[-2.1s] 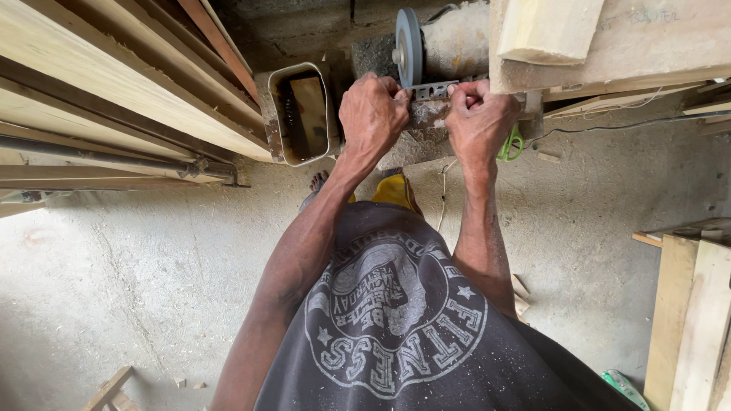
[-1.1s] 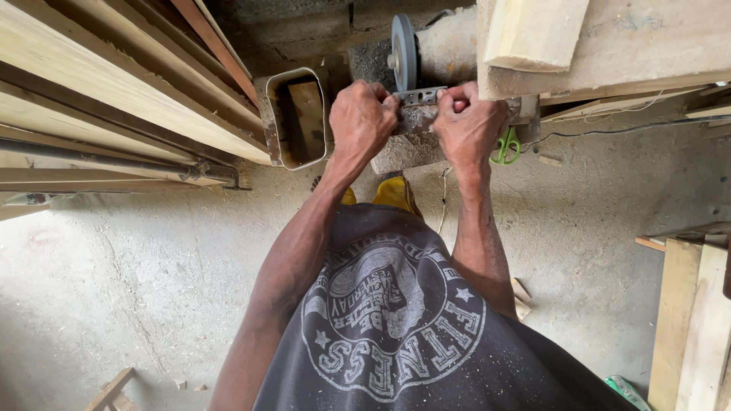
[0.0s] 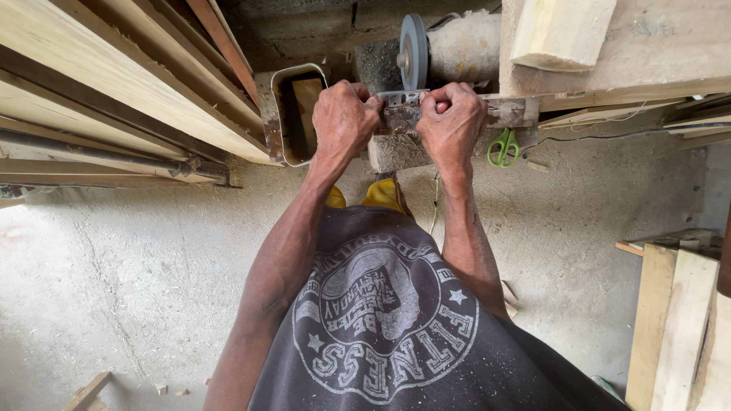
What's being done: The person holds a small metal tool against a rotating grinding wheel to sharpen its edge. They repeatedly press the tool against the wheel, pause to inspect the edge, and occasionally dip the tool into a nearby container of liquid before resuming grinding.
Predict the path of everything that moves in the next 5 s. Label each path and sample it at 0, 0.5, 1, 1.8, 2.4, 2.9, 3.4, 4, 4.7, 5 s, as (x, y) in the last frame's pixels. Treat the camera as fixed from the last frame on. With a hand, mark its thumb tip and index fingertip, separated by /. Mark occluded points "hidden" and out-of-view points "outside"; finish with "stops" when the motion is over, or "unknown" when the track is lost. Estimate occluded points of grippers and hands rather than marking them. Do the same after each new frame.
small flat metal blade with holes: (401, 98) (393, 98) (431, 96) (408, 98) (388, 99) (419, 100) (439, 94) (399, 100) (406, 98) (427, 96)
left hand: (376, 99)/(369, 105) (368, 100)/(362, 105) (401, 97)/(396, 96) (379, 101)/(376, 102) (363, 101)/(358, 105) (389, 100)/(385, 102) (412, 98)/(405, 90) (372, 101)/(368, 104) (379, 99)/(372, 102) (398, 98)/(392, 97)
right hand: (430, 96)/(432, 102) (421, 97)/(425, 102) (459, 96)/(462, 101) (441, 98)/(438, 102) (417, 97)/(420, 102) (445, 98)/(447, 104) (466, 97)/(469, 101) (429, 98)/(430, 101) (434, 96)/(436, 101) (453, 97)/(456, 100)

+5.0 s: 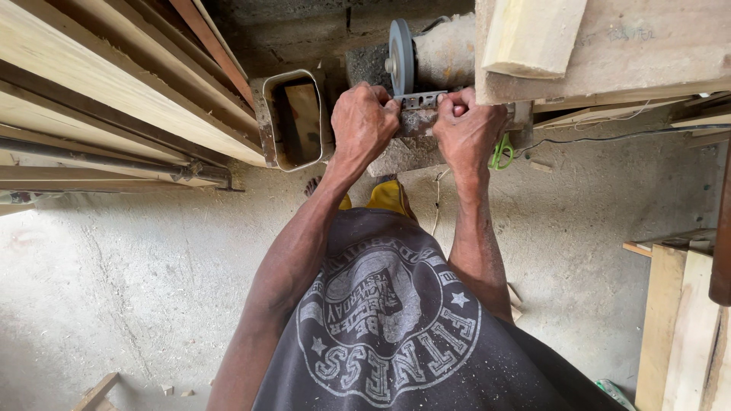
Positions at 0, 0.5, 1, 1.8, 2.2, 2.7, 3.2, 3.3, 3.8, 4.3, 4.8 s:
small flat metal blade with holes: (420, 100) (430, 100) (383, 105) (226, 190) (238, 179) (251, 168) (263, 158) (256, 170) (343, 205) (416, 192) (413, 144)
left hand: (391, 103)/(385, 102) (400, 102)/(394, 97) (358, 105)/(350, 108) (205, 203)/(202, 195) (203, 227)/(203, 220) (212, 208)/(213, 202) (233, 185)/(227, 170) (237, 183)/(230, 164) (326, 208)/(321, 196) (390, 200)/(387, 190) (391, 151)/(387, 144)
right hand: (446, 101)/(449, 104) (456, 101)/(459, 104) (411, 104)/(415, 108) (251, 181)/(247, 178) (263, 163)/(259, 164) (263, 156)/(266, 148) (278, 159)/(270, 155) (277, 167)/(267, 160) (376, 213)/(374, 209) (444, 193)/(446, 189) (440, 146)/(445, 142)

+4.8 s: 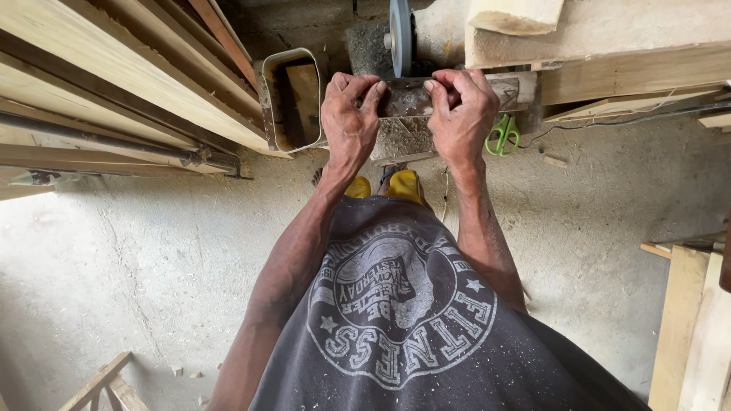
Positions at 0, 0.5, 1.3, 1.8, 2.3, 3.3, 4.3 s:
small flat metal blade with holes: (404, 80) (417, 73) (434, 72) (398, 73) (402, 74) (428, 73) (412, 73)
left hand: (382, 87)/(377, 80) (391, 75)/(380, 77) (405, 71)/(395, 74) (373, 76)/(366, 79) (375, 77)/(368, 81) (400, 73)/(392, 74) (384, 76)/(377, 83)
right hand: (432, 84)/(438, 78) (442, 71)/(448, 69) (462, 73)/(466, 79) (425, 70)/(429, 76) (431, 72)/(435, 77) (458, 72)/(460, 78) (443, 71)/(446, 77)

